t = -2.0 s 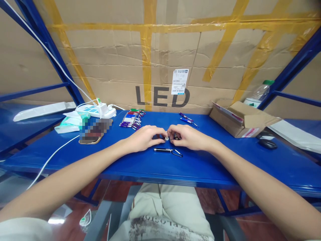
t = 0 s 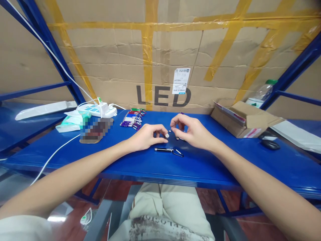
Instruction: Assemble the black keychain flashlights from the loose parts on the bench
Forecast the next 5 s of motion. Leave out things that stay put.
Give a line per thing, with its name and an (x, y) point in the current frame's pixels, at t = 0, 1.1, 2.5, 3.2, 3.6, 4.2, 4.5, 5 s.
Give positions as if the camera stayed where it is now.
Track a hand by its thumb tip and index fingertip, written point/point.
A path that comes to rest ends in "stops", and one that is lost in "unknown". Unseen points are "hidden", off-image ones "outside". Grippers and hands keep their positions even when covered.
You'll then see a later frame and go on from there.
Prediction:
left hand: (169, 142)/(167, 137) (167, 139)/(166, 135) (167, 135)/(167, 132) stops
right hand: (174, 130)/(173, 128) (177, 136)/(172, 135) (173, 131)/(170, 130) (173, 128)/(171, 129) (178, 133)/(175, 134) (178, 133)/(177, 136) (175, 128)/(175, 130) (172, 126)/(172, 128)

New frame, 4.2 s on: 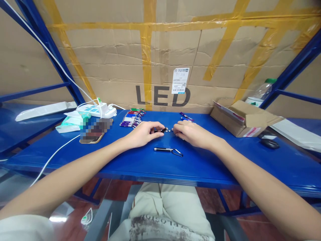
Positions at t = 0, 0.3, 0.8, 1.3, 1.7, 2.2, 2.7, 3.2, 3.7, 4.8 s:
right hand: (177, 132)/(177, 136) (174, 127)/(174, 130) (171, 126)/(171, 127) (170, 127)/(170, 127) (168, 129)/(170, 129) (167, 131)/(171, 130) (167, 131)/(173, 129) (165, 127)/(171, 129) (165, 128)/(172, 133) (166, 128)/(170, 129)

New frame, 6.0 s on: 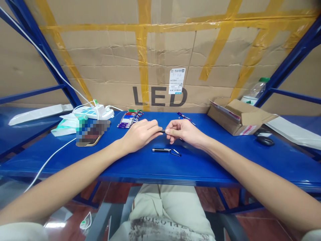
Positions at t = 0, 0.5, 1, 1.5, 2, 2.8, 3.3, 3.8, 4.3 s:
flashlight end cap with carabiner: hidden hidden hidden hidden (175, 132) (173, 130) (167, 129) stops
right hand: (163, 133)/(167, 133) (163, 128)/(167, 128) (165, 130)/(167, 132) (163, 131)/(167, 133) (172, 130)/(177, 131) (175, 128)/(176, 130) (169, 129)/(168, 127) (168, 128)/(160, 126) (168, 131)/(162, 131)

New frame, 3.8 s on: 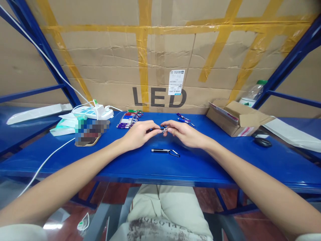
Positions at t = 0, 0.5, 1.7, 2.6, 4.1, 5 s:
black flashlight body: (157, 129) (157, 130) (158, 131) (158, 132) (161, 144) (161, 146)
flashlight end cap with carabiner: (167, 130) (167, 130) (167, 129) (166, 132) (173, 145) (174, 147)
left hand: (160, 131)/(161, 132) (161, 131)/(161, 132) (161, 130)/(161, 135) (160, 132)/(161, 131) (162, 145)/(162, 145) (162, 143)/(161, 144)
right hand: (167, 129)/(159, 127) (167, 132)/(161, 132) (167, 133)/(164, 136) (168, 132)/(162, 132) (170, 131)/(174, 136) (170, 132)/(163, 127)

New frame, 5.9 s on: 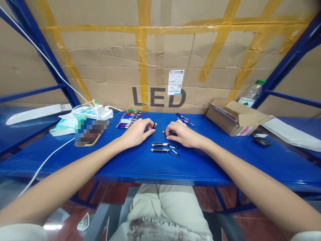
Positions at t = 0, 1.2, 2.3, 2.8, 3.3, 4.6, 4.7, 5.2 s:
black flashlight body: (153, 126) (154, 129) (155, 129) (155, 129) (155, 129) (158, 134) stops
left hand: (155, 130)/(153, 128) (157, 133)/(154, 131) (157, 133)/(155, 131) (157, 133)/(155, 131) (157, 133)/(155, 131) (162, 138)/(162, 135) stops
right hand: (166, 137)/(168, 137) (168, 134)/(167, 135) (170, 132)/(166, 133) (171, 134)/(171, 134) (174, 135)/(172, 135) (164, 133)/(163, 125) stops

